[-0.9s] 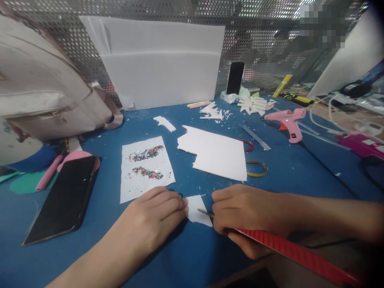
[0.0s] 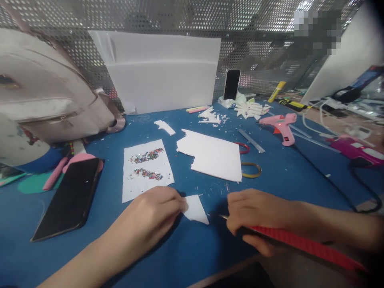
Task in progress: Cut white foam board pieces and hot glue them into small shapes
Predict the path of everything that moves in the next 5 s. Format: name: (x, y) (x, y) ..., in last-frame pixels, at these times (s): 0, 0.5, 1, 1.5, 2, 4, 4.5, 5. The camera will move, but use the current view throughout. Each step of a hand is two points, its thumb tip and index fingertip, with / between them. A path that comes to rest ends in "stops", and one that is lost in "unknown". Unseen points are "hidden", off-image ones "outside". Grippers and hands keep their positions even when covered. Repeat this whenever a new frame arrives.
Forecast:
red utility knife: (291, 239) (299, 212) (227, 178) (216, 183) (241, 167) hidden (240, 167) (252, 178)
small white foam board piece: (195, 209) (195, 209) (190, 183) (189, 192) (188, 214) hidden hidden (196, 214)
left hand: (180, 211)/(190, 209) (191, 214)/(188, 204) (188, 183)/(181, 187) (189, 196)/(181, 191) (181, 211)/(184, 196) unknown
right hand: (245, 231)/(243, 239) (243, 211)/(237, 212) (207, 182)/(218, 199) (195, 189)/(200, 183) (217, 175)/(219, 178) unknown

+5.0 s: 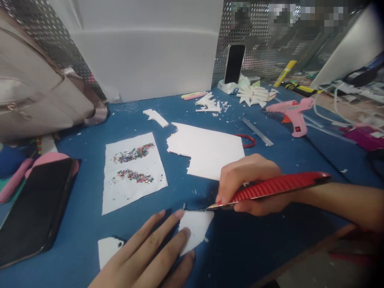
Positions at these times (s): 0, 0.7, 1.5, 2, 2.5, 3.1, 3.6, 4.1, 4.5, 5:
red utility knife: (271, 188) (265, 202) (285, 195) (337, 154) (225, 163) (230, 162) (230, 162) (230, 162) (230, 162) (228, 155)
small white foam board piece: (194, 227) (194, 228) (193, 230) (193, 231) (187, 223) (200, 230) (182, 209) (177, 206) (177, 204) (189, 226)
narrow white foam offcut: hidden hidden hidden (204, 232) (198, 213) (210, 207) (211, 130) (202, 117) (197, 109) (197, 109)
left hand: (179, 264)/(192, 256) (174, 262)/(186, 251) unknown
right hand: (232, 215)/(225, 207) (228, 229)/(220, 225) (248, 219)/(246, 222) (284, 181)/(282, 197) (228, 172)/(221, 162) (225, 232)/(221, 221) (215, 126)/(213, 130) (210, 91)/(208, 87) (211, 130)/(217, 136) (229, 163)/(233, 155)

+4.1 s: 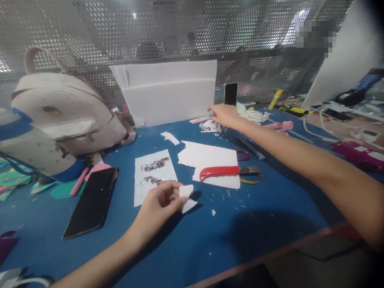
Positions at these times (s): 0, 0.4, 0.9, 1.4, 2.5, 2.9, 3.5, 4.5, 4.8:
red utility knife: (227, 171) (227, 171) (224, 165) (235, 176) (233, 226) (234, 224) (235, 228) (240, 234) (207, 215)
small white foam board piece: (187, 198) (187, 196) (195, 210) (193, 211) (195, 207) (194, 207) (195, 206) (196, 209) (197, 210)
left hand: (188, 196)/(185, 191) (188, 195)/(186, 189) (189, 203)/(204, 198) (186, 222)/(193, 218) (184, 214)/(193, 212) (184, 215)/(193, 213) (186, 212)/(193, 213) (183, 219)/(192, 216) (181, 220)/(191, 217)
right hand: (211, 118)/(209, 115) (210, 147)/(215, 151) (223, 169)/(227, 164) (227, 186)/(222, 177) (234, 225)/(235, 233) (235, 230)/(235, 233) (231, 221)/(218, 226) (232, 231)/(221, 233) (232, 234)/(220, 232)

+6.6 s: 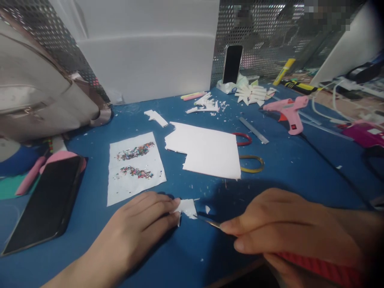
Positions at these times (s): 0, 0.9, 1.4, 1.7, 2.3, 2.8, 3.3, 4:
red utility knife: (291, 258) (270, 253) (217, 232) (321, 248) (231, 157) (244, 155) stops
small white foam board piece: (187, 209) (185, 208) (185, 209) (186, 211) (179, 189) (185, 202) (181, 201) (181, 200)
left hand: (168, 222)/(180, 219) (169, 223)/(182, 220) (171, 224)/(182, 221) (178, 228)/(178, 222) (183, 196)/(181, 198) (196, 208)/(177, 205) (189, 206)/(172, 207) (188, 205)/(171, 206)
right hand: (266, 250)/(238, 246) (251, 255)/(225, 246) (264, 273)/(240, 257) (280, 238)/(262, 241) (227, 160)/(223, 155) (185, 206)/(193, 194) (191, 203)/(187, 198) (191, 207)/(188, 203)

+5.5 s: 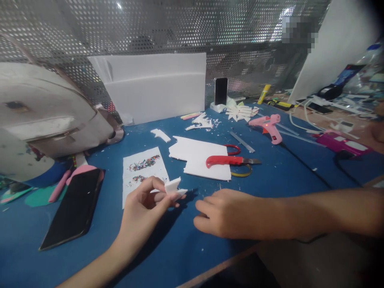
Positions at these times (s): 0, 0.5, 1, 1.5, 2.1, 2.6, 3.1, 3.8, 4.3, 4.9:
small white foam board piece: (175, 189) (159, 178) (146, 169) (138, 158) (159, 170) (170, 175) (174, 175) (163, 172) (166, 178) (166, 178)
pink hot glue gun: (268, 125) (268, 125) (268, 125) (268, 125) (268, 125) (268, 125) (271, 121) (206, 146) (203, 156) (203, 156)
left hand: (176, 193)/(163, 197) (164, 180)/(151, 184) (154, 173)/(144, 178) (147, 165)/(138, 168) (163, 175)/(161, 171) (173, 179)/(172, 177) (179, 181)/(175, 181) (169, 181)/(164, 181) (171, 183)/(168, 185) (171, 184)/(171, 188)
right hand: (210, 212)/(213, 223) (200, 127)/(201, 129) (191, 183)/(185, 182) (201, 220)/(197, 224) (209, 120)/(204, 121) unknown

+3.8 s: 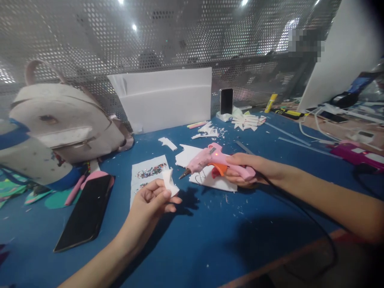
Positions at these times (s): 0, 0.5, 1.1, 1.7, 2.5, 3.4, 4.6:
small white foam board piece: (170, 182) (173, 187) (173, 187) (173, 188) (174, 193) (175, 194) (177, 197)
pink hot glue gun: (211, 158) (208, 167) (207, 167) (207, 165) (208, 171) (206, 173) (208, 170)
left hand: (175, 190)/(171, 190) (177, 193)/(174, 194) (178, 193)/(177, 198) (179, 196)/(178, 199) (179, 200)/(181, 201) (180, 201)/(182, 201) (183, 204)/(184, 203)
right hand: (223, 160)/(237, 178) (218, 168)/(234, 186) (217, 168)/(231, 187) (218, 168)/(231, 188) (219, 174)/(232, 197) stops

